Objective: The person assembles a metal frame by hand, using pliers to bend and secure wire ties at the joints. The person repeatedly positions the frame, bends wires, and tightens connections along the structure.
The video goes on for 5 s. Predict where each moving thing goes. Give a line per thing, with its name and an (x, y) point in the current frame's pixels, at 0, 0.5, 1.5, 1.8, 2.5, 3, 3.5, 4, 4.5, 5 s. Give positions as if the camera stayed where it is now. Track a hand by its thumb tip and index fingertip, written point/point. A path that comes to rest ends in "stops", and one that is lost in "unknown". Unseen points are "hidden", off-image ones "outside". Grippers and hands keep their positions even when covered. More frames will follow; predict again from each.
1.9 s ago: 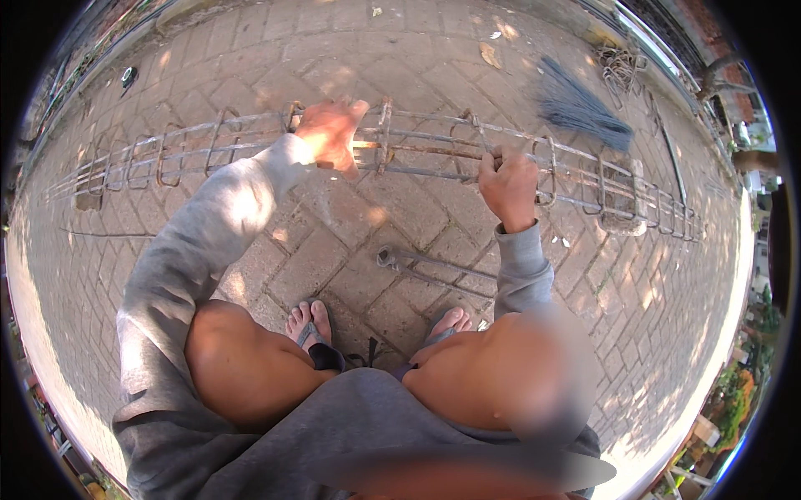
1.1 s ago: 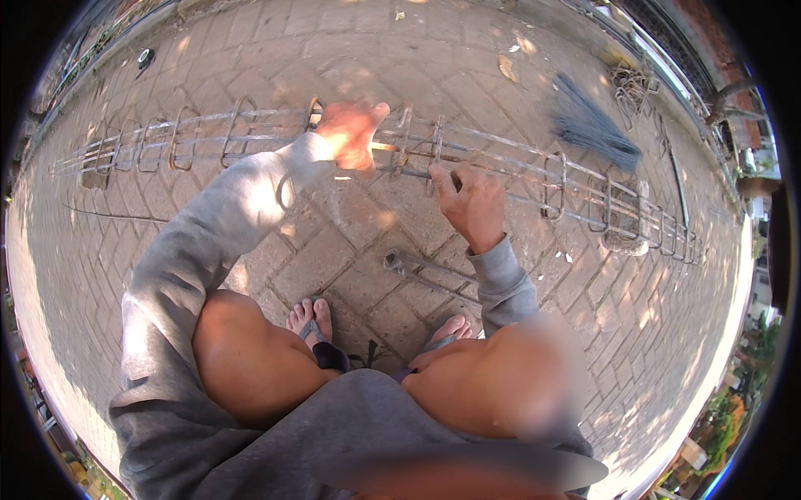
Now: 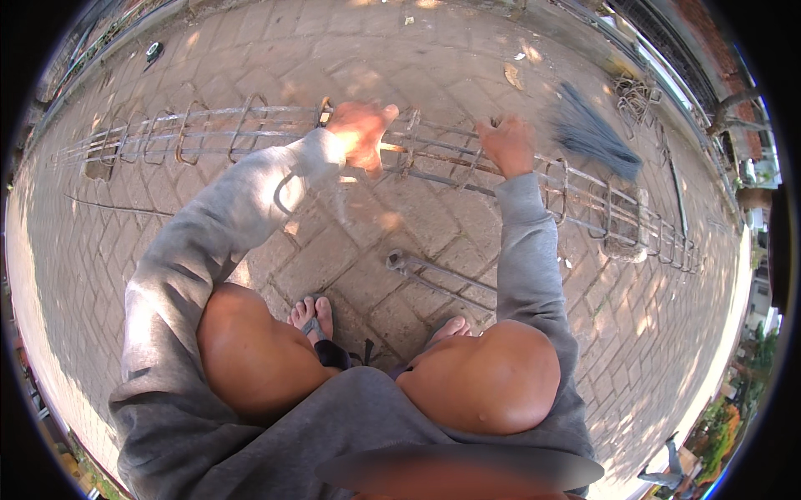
rectangular rebar stirrup: (469, 159) (495, 172) stops
thin tie wire: hidden hidden (425, 160) (440, 177) (555, 161) (680, 224) (641, 328) (617, 270) (628, 171) (573, 154)
left hand: (371, 170)/(383, 119) (367, 173)/(388, 110) (445, 113)/(467, 88) (439, 100)/(450, 76) (546, 128)/(530, 115) (478, 194)/(512, 113) (477, 198)/(518, 136) (478, 199)/(523, 136) (606, 170)/(596, 148) (534, 110)/(567, 79)
right hand: (482, 123)/(496, 131) (494, 138)/(507, 136) (417, 199)/(404, 190) (444, 200)/(457, 205) (560, 173)/(545, 168) (676, 245)/(669, 227) (636, 343)/(631, 333) (618, 287)/(607, 279) (635, 187)/(631, 175) (598, 172)/(593, 172)

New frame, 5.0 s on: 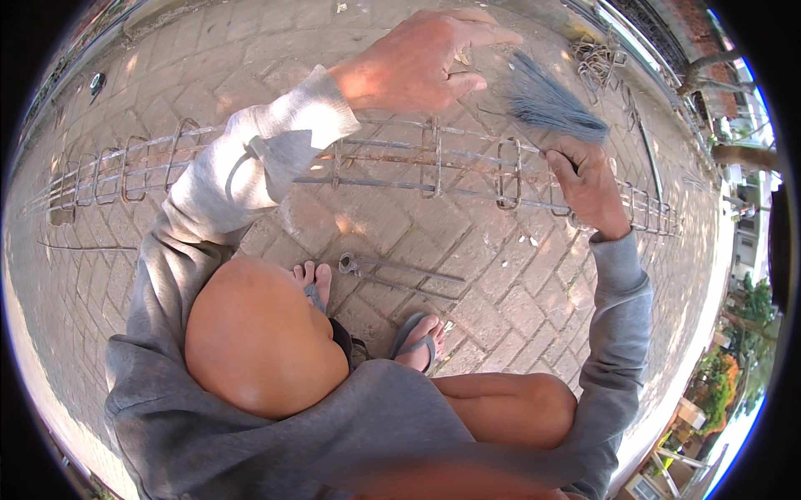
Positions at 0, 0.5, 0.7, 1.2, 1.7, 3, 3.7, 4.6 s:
thin tie wire: (523, 135) (514, 163) (491, 161) (433, 131) (430, 131) (442, 134) (435, 131) (435, 131)
left hand: (470, 94)/(508, 55) (413, 131)/(432, 118) (416, 127)/(435, 114) (421, 121)/(405, 132) (423, 116)/(423, 120) (454, 133)/(458, 131) (447, 121)/(440, 120) (453, 128)/(437, 129)
right hand: (552, 154)/(547, 153) (540, 172)/(534, 169) (519, 172)/(513, 168) (446, 137)/(444, 138) (441, 140)/(449, 145) (438, 146)/(439, 147) stops

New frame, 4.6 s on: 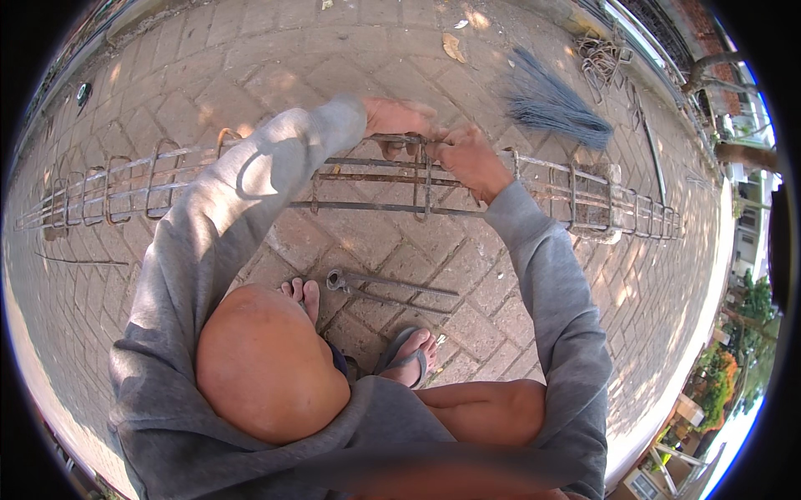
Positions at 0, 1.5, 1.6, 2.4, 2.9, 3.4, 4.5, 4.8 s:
left hand: (445, 139)/(429, 137) (421, 129)/(415, 121) (423, 129)/(418, 122) (426, 152)/(431, 128) (425, 147)/(423, 93) (430, 145)/(424, 90) (390, 156)/(423, 146) (406, 150)/(421, 146)
right hand: (430, 157)/(425, 156) (434, 158)/(460, 165) (425, 158)/(451, 165) (445, 149)/(445, 142) (436, 130)/(434, 122) (448, 149)/(459, 150) (418, 309)/(419, 287) (417, 310)/(417, 295)

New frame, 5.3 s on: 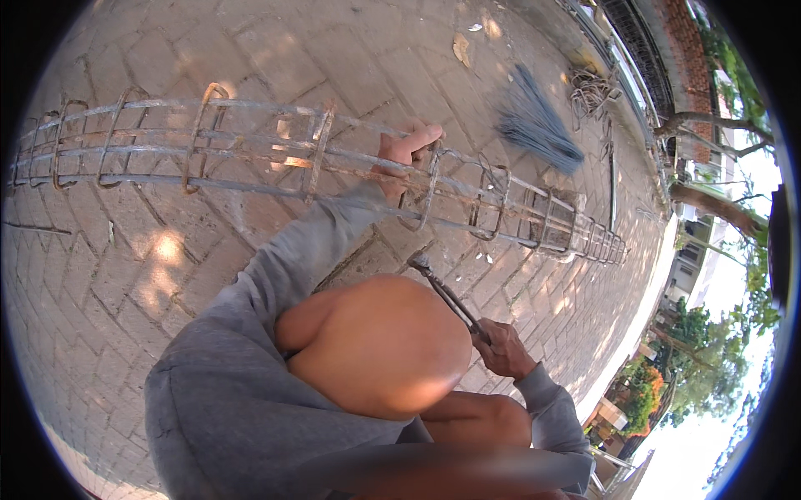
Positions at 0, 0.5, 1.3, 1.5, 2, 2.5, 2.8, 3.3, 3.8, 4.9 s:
long-handled steel pincer pliers: (453, 302) (524, 162) (518, 148) (514, 152) (514, 126) (512, 198) (499, 213) (512, 213) (511, 198) (521, 193)
left hand: (435, 128)/(431, 143) (437, 134)/(444, 141) (437, 145)/(443, 147) (436, 145)/(444, 149) (440, 146)/(445, 148) (436, 151)/(442, 152) stops
right hand: (470, 338)/(474, 333) (594, 196)/(568, 150) (585, 169)/(552, 125) (589, 164)/(551, 127) (566, 99)/(577, 94) (561, 261)/(567, 249) (532, 276)/(539, 278) (559, 276)/(561, 264) (548, 231)/(565, 244) (584, 235)/(597, 219)

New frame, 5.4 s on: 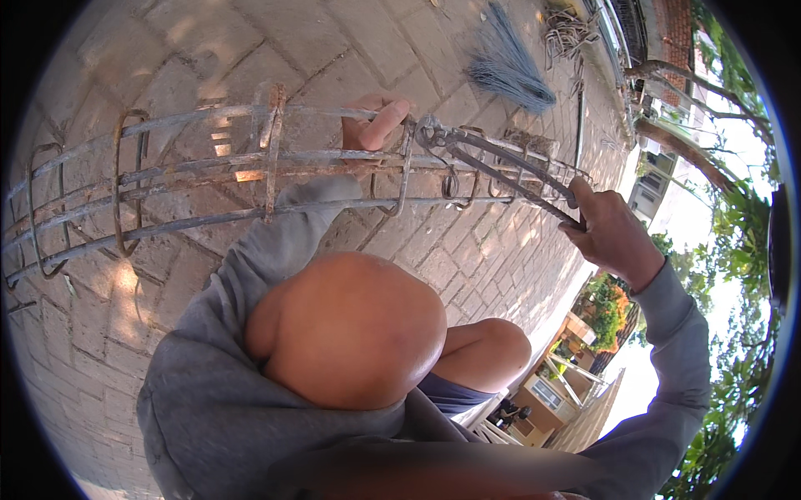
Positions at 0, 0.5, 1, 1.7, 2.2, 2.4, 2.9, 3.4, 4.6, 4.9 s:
long-handled steel pincer pliers: (501, 165) (501, 154) (501, 176) (491, 218) (398, 259) (385, 258) (376, 252) (433, 269) stops
short piece of tie wire: hidden hidden hidden hidden hidden hidden (367, 222) (416, 267) (413, 219) (399, 200)
left hand: (397, 108)/(403, 111) (396, 110)/(398, 105) (394, 103)/(398, 109) (386, 110)/(391, 106) (298, 142)/(298, 118) (333, 195)/(343, 164) (368, 229)/(371, 219) (427, 269)/(422, 260) (370, 190)/(345, 167) (371, 191)/(350, 166)
right hand: (562, 230)/(581, 217) (578, 200)/(594, 190) (563, 251)/(568, 234) (518, 306)/(515, 297) (417, 303)/(420, 306) (402, 290)/(397, 305) (388, 288)/(388, 277) (393, 290)/(382, 278) (417, 226)/(409, 217) (401, 208)/(391, 199)

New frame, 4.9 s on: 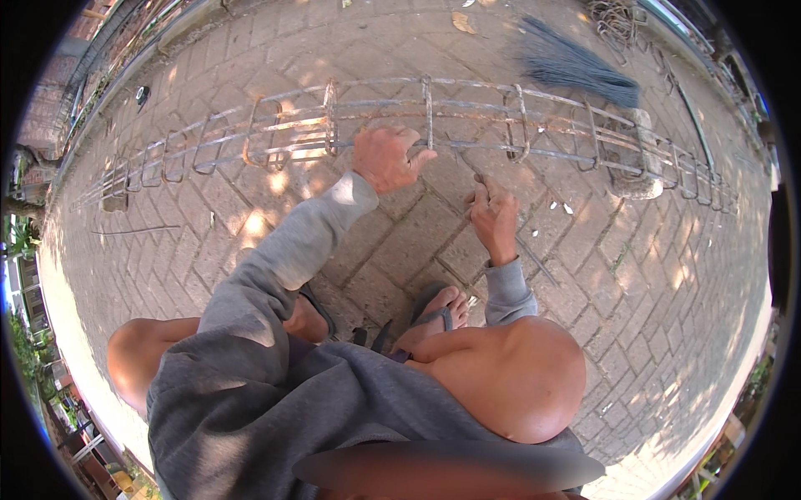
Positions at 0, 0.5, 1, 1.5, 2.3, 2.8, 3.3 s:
short piece of tie wire: (481, 182) (461, 202) (454, 197) (444, 173) (431, 143) (441, 161) (439, 148)
left hand: (433, 156)/(414, 140) (440, 191)/(449, 175) (442, 140)/(450, 134) (411, 154)/(401, 121) (421, 108)/(419, 104) (431, 167)/(439, 162) (449, 134)/(438, 120)
right hand: (482, 189)/(475, 184) (477, 212)/(469, 210) (465, 218)/(451, 212) (501, 211)/(497, 199) (434, 152)/(432, 146) (428, 151)/(426, 155) (425, 150)/(427, 157)

